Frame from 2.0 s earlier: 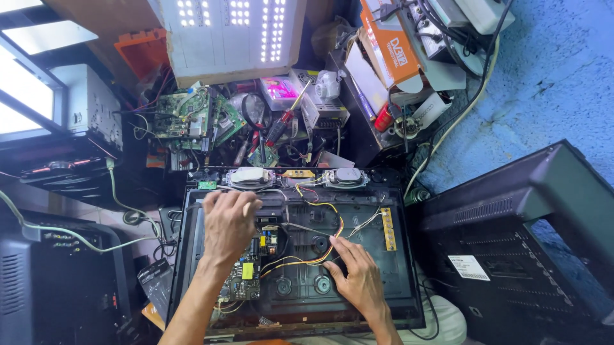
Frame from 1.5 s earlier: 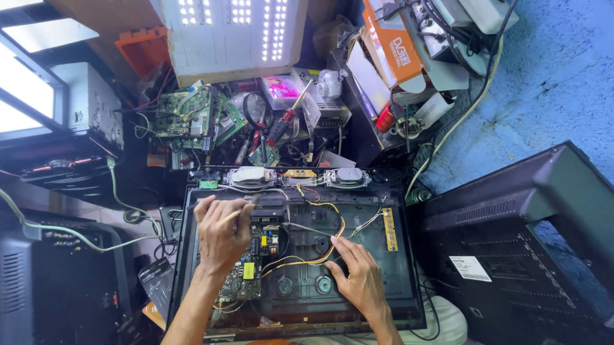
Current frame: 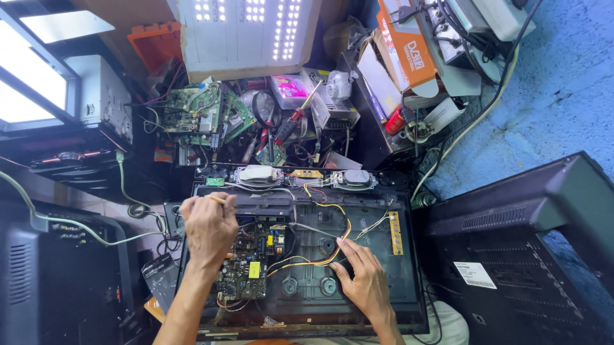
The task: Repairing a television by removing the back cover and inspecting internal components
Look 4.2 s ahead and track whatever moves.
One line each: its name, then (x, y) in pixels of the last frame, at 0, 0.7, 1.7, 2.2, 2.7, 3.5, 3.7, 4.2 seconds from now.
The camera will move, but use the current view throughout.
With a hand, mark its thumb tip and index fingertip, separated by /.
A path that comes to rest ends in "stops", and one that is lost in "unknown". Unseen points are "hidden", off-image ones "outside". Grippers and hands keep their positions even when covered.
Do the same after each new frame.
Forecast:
small wooden-handled paintbrush: (221, 200) (286, 237) (305, 233) (306, 243) (302, 247) (306, 245) (305, 234) (314, 211)
left hand: (233, 197)/(228, 201) (300, 238)/(299, 239) (318, 244)/(306, 252) (323, 249)/(318, 252) (321, 252)/(316, 253) (320, 252)/(312, 253) (320, 246)/(306, 251) (328, 234)/(310, 241)
right hand: (331, 266)/(338, 239) (338, 265)/(343, 236) (345, 263)/(348, 236) stops

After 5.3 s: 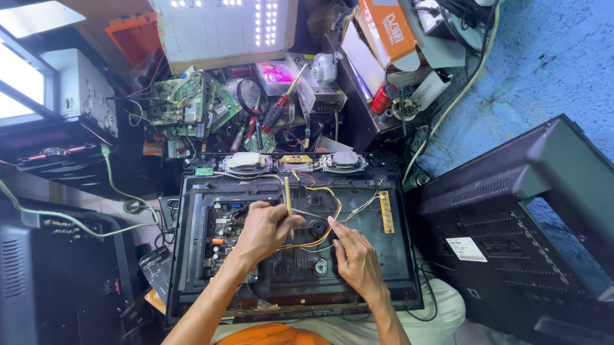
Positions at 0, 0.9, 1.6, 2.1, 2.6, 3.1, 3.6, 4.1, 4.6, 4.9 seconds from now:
small wooden-handled paintbrush: (289, 205) (277, 257) (282, 270) (281, 266) (292, 236) (289, 244) (323, 275) (331, 269) (340, 271) (340, 268)
left hand: (300, 219)/(294, 225) (302, 253)/(303, 253) (299, 264)/(301, 255) (302, 262)/(296, 262) (309, 240)/(301, 245) (304, 240)/(294, 246) (325, 269)/(332, 252) (337, 265)/(346, 246) (333, 262)/(334, 242) (332, 257)/(335, 236)
right hand: (335, 243)/(330, 218) (330, 251)/(330, 216) (329, 245)/(330, 217) (330, 233)/(336, 211) (330, 233)/(336, 211) (332, 231)/(346, 209) (341, 230)/(351, 211) (358, 233)/(371, 211) (361, 234)/(370, 211) (366, 239)/(369, 210)

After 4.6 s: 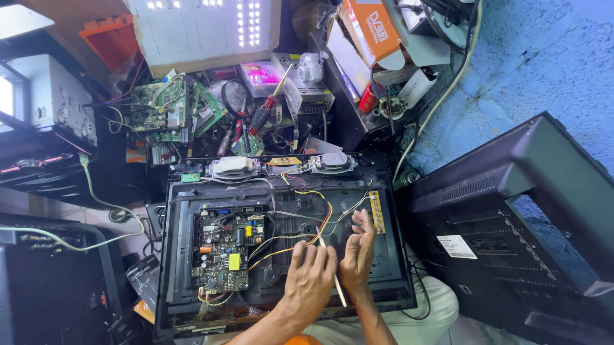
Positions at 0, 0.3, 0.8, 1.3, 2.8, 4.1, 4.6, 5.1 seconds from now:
small wooden-handled paintbrush: (334, 274) (333, 270) (324, 262) (322, 255) (269, 308) (226, 342) (240, 336) (237, 331)
left hand: (327, 265)/(327, 245) (325, 260)/(327, 239) (338, 256)/(333, 248) (343, 258)/(344, 262) (286, 296)/(279, 309) (247, 319)/(245, 318) (256, 316)/(254, 321) (256, 311)/(253, 311)
right hand: (354, 235)/(362, 211) (359, 241)/(362, 211) (386, 241)/(383, 222) (389, 245)/(373, 231) (357, 260)/(359, 247) (343, 261)/(344, 249) stops

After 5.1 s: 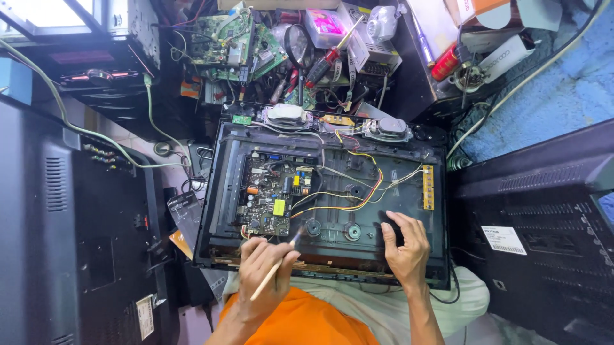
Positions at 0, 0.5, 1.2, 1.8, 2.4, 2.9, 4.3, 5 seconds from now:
small wooden-handled paintbrush: (275, 266) (270, 255) (269, 244) (293, 275) (317, 286) (311, 282) (251, 223) (254, 232)
left hand: (296, 252)/(294, 252) (293, 243)/(291, 239) (292, 237)/(294, 240) (308, 257)/(306, 256) (333, 278)/(325, 269) (324, 270)/(319, 265) (273, 216)/(271, 216) (275, 225)/(274, 227)

